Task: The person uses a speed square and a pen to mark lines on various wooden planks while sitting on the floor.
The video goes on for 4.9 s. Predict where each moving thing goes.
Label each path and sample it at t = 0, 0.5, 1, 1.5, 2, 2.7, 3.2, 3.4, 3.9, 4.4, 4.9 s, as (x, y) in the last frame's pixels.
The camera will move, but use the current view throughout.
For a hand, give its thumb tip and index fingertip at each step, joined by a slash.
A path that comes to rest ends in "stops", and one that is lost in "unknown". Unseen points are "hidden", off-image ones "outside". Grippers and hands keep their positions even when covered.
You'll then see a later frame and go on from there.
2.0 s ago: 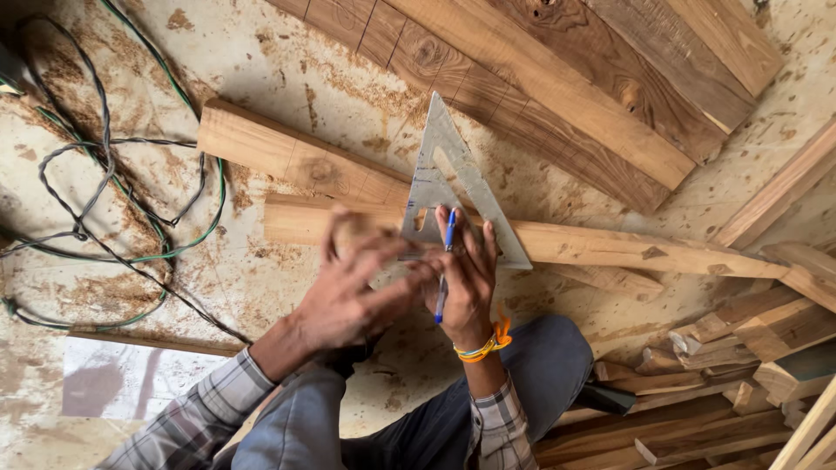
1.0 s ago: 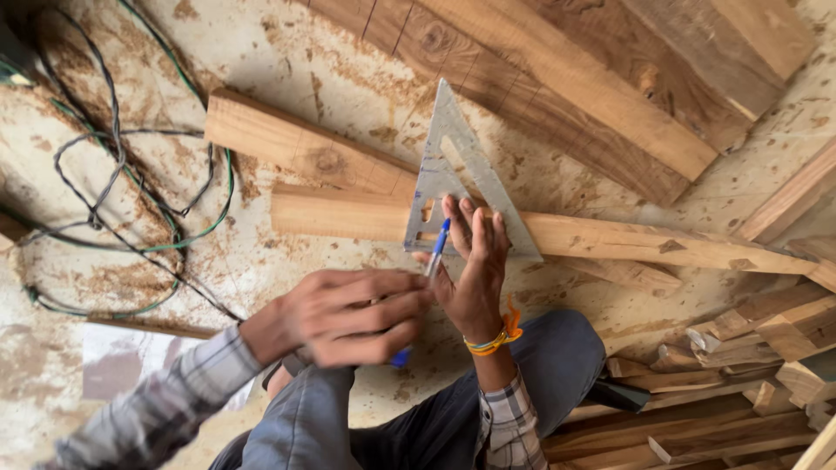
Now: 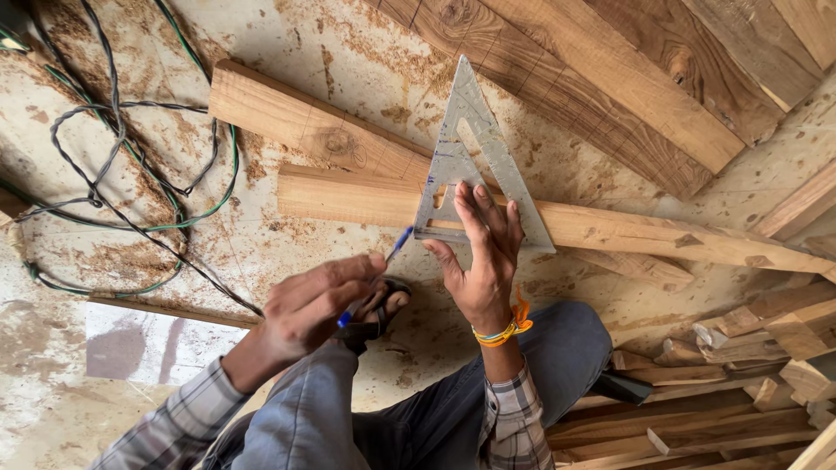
metal speed square: (474, 176) (468, 176) (695, 251) (657, 249) (415, 186) (420, 200) (374, 193) (378, 195) (381, 192) stops
blue ballpoint pen: (376, 277) (407, 326) (365, 242) (352, 263) (332, 296) (536, 295) (481, 300) (480, 293) (459, 278) (458, 275) (490, 280)
long tapered light wooden plank: (572, 226) (572, 226) (566, 231) (292, 219) (305, 211) (268, 231) (256, 229) (257, 234) (244, 237) (247, 235) (233, 223)
left hand: (377, 293)/(368, 284) (406, 333)/(403, 317) (358, 237)/(363, 209) (133, 280)/(130, 293) (375, 293)/(371, 317) (407, 280)/(365, 175) (351, 273)/(316, 170) (355, 278)/(320, 174) (364, 274)/(325, 174) (367, 272)/(328, 171) (349, 263)/(315, 172)
right hand: (428, 238)/(462, 198) (446, 234)/(446, 227) (690, 325)/(695, 297) (661, 288)/(655, 259) (434, 264)/(433, 265) (502, 274)/(502, 261) (472, 292)/(466, 265) (461, 268)/(463, 251) (439, 251)/(441, 233) (435, 249)/(438, 231) (457, 260)/(458, 250)

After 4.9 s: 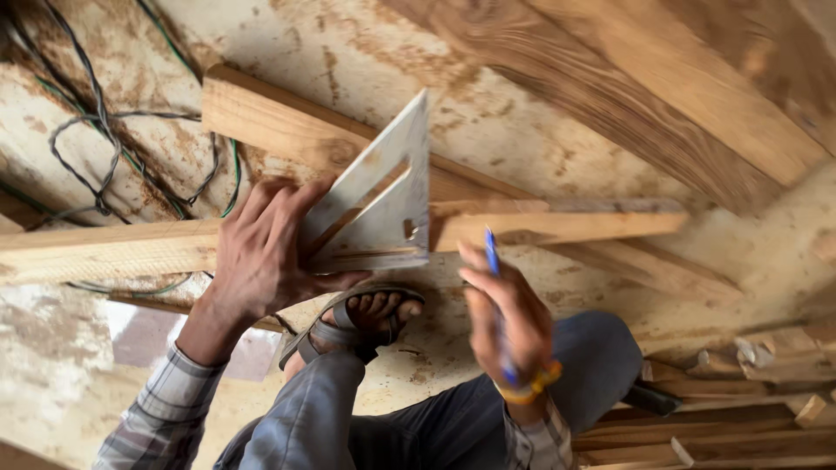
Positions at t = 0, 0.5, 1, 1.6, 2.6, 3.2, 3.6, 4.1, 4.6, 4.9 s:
metal speed square: (383, 209) (510, 379) (623, 322) (623, 307) (561, 372) outside stops
blue ballpoint pen: (500, 307) (589, 314) (659, 322) (648, 285) (655, 301) (548, 326) (396, 356) (276, 321) (284, 321) (365, 366)
long tapered light wooden plank: (229, 244) (176, 251) (211, 250) (225, 253) (226, 249) (277, 208) (391, 230) (391, 232) (353, 268) (394, 229)
left hand: (352, 280)/(312, 190) (273, 280)/(230, 220) (263, 257)/(234, 258) (262, 271)/(245, 254) (103, 312)/(144, 284) (232, 220)/(261, 212) (355, 249)/(350, 224) (309, 242)/(316, 243) (251, 300)/(251, 298) (366, 257)/(358, 229)
right hand: (466, 283)/(467, 273) (553, 297)/(578, 308) (657, 291)/(660, 305) (639, 261)/(663, 271) (661, 268)/(656, 272) (540, 307)/(558, 273) (365, 321)/(363, 305) (251, 300)/(228, 289) (247, 303)/(235, 292) (330, 332)/(322, 317)

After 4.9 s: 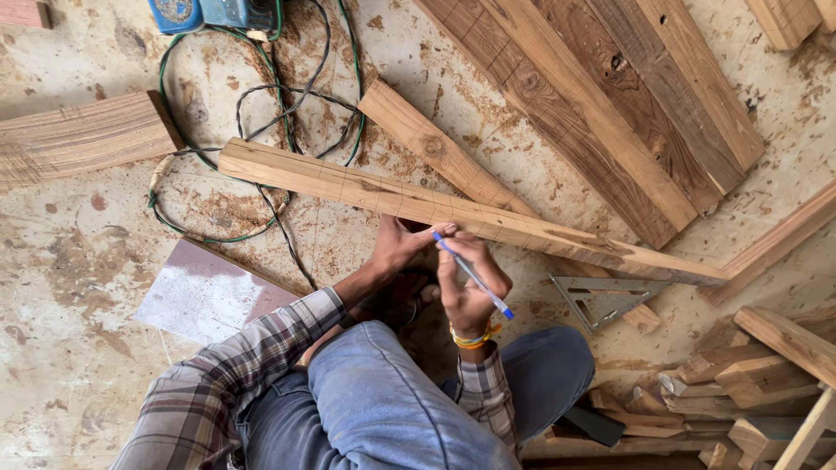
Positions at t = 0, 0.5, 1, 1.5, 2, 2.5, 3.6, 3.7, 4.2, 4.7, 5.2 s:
blue ballpoint pen: (473, 275) (441, 265) (442, 264) (444, 262) (443, 262) (617, 277) (515, 265) (487, 257) (425, 209) (427, 216) (417, 204)
long tapered light wooden plank: (462, 214) (467, 212) (470, 212) (472, 213) (472, 213) (484, 190) (499, 193) (501, 194) (490, 192) (491, 191) (498, 169)
left hand: (441, 230)/(430, 212) (433, 226)/(428, 215) (431, 226)/(423, 210) (431, 227)/(418, 204) (431, 227)/(425, 212) (464, 184)/(460, 186) (291, 153)/(273, 119) (293, 162)/(273, 130) (298, 165)/(284, 134) (300, 163)/(285, 131) (307, 132)/(299, 102)
right hand: (448, 249)/(449, 233) (420, 242)/(426, 227) (418, 240)/(425, 227) (420, 241)/(425, 228) (419, 241)/(425, 228) (611, 248)/(617, 240) (514, 245)/(518, 225) (473, 228)/(476, 215) (402, 188)/(409, 171) (404, 190)/(410, 177) (397, 178)/(404, 166)

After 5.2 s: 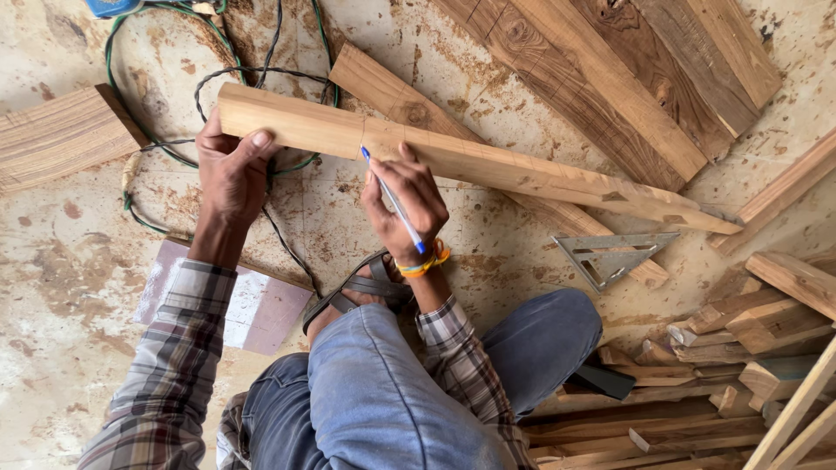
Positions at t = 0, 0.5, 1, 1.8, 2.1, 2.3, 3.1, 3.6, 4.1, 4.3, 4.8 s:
metal speed square: (611, 255) (611, 255) (615, 248) (573, 268) (560, 274) (498, 241) (489, 184) (416, 179) (393, 191) (400, 204) (411, 202)
blue ballpoint pen: (393, 200) (389, 207) (588, 274) hidden hidden hidden (588, 178) (544, 205) (484, 242) (487, 258) (488, 267)
long tapered light wooden plank: (473, 162) (476, 164) (483, 184) (409, 294) (357, 300) (357, 300) (357, 300) (382, 239) (480, 243) (477, 260) (464, 272)
left hand: (264, 132)/(252, 99) (268, 135)/(255, 105) (267, 149)/(251, 127) (308, 245)/(237, 204) (453, 344)/(465, 287) (433, 307)/(450, 273) (431, 252)/(417, 209) (367, 221)/(256, 177) (369, 246)/(226, 205) (378, 252)/(244, 195) (382, 252)/(258, 182)
right hand: (369, 173)/(375, 160) (371, 174)/(375, 162) (568, 261)/(588, 253) (537, 273)/(549, 273) (487, 248)/(502, 242) (502, 250)/(517, 241) (527, 216)/(547, 198) (422, 243)/(437, 234) (441, 245)/(457, 243) (439, 255)/(460, 255) (438, 259)/(462, 261)

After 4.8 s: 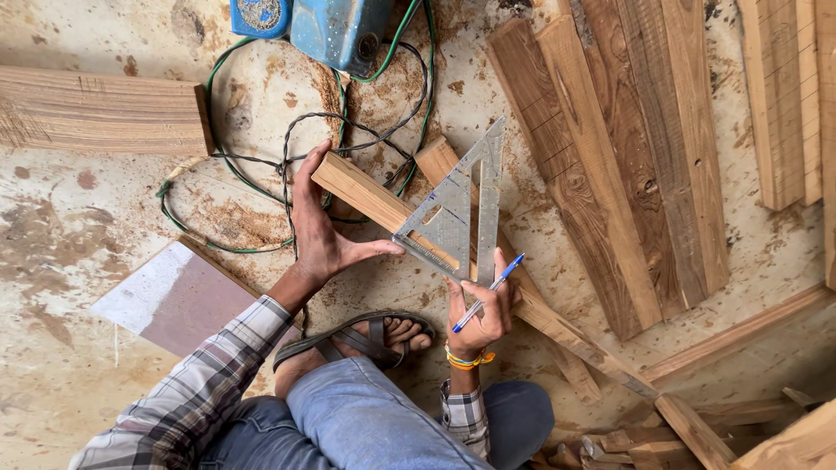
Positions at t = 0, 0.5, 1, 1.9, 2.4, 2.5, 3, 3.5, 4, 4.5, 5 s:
metal speed square: (460, 215) (459, 213) (464, 217) (459, 215) (457, 211) (456, 210) (452, 201) (459, 197) (454, 207) (440, 208) (454, 192)
blue ballpoint pen: (489, 292) (488, 292) (489, 293) (487, 288) (492, 287) (497, 291) (460, 265) (456, 269) (437, 279) (452, 284) (392, 217)
long tapered light wooden plank: (503, 287) (494, 288) (492, 298) (487, 300) (484, 300) (484, 298) (488, 291) (493, 291) (492, 312) (454, 311) (446, 329)
left hand: (401, 252)/(318, 149) (398, 251)/(316, 150) (406, 244)/(322, 153) (402, 241)/(318, 156) (402, 240)/(315, 154) (402, 240)/(316, 154) (408, 230)/(321, 145) (398, 232)/(353, 147) (389, 227)/(347, 160) (389, 234)/(349, 168) (389, 234)/(352, 162)
right hand: (443, 273)/(467, 281) (443, 273)/(466, 281) (445, 273)/(470, 282) (441, 271)/(468, 280) (445, 271)/(475, 270) (456, 275)/(483, 267) (447, 251)/(444, 239) (438, 258)/(436, 253) (418, 262)/(418, 261) (434, 269)/(442, 254) (374, 222)/(380, 217)

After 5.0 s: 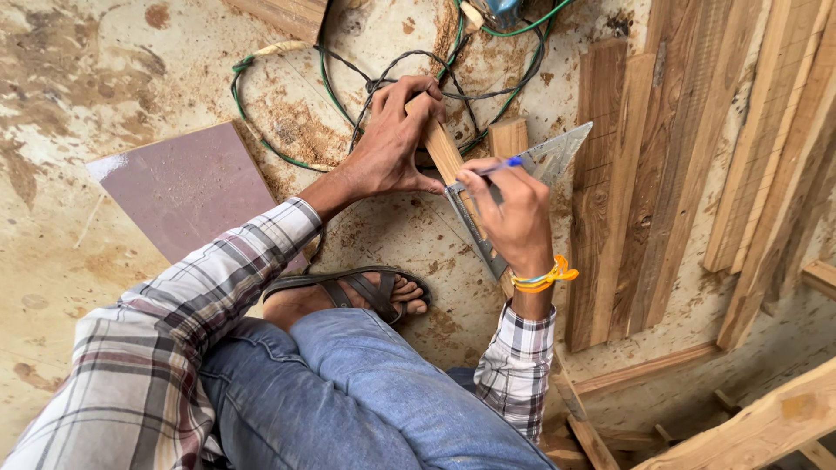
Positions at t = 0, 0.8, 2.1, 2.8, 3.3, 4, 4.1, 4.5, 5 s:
metal speed square: (529, 170) (540, 167) (488, 181) (471, 205) (470, 199) stops
blue ballpoint pen: (486, 172) (464, 172) (473, 263) (457, 281) (458, 282) (458, 278) stops
long tapered light wooden plank: (519, 290) (519, 287) (523, 249) (518, 264) (514, 266) stops
left hand: (446, 198)/(438, 115) (448, 199)/(439, 110) (431, 136)/(411, 72) (407, 209)/(401, 152) (406, 212)/(402, 157) (407, 209)/(403, 154) (407, 208)/(404, 155) (409, 208)/(405, 154) (416, 232)/(417, 160)
right hand: (468, 172)/(471, 170) (451, 176)/(455, 172) (470, 236)/(474, 235) (456, 261)/(460, 253) (454, 258)/(460, 253) stops

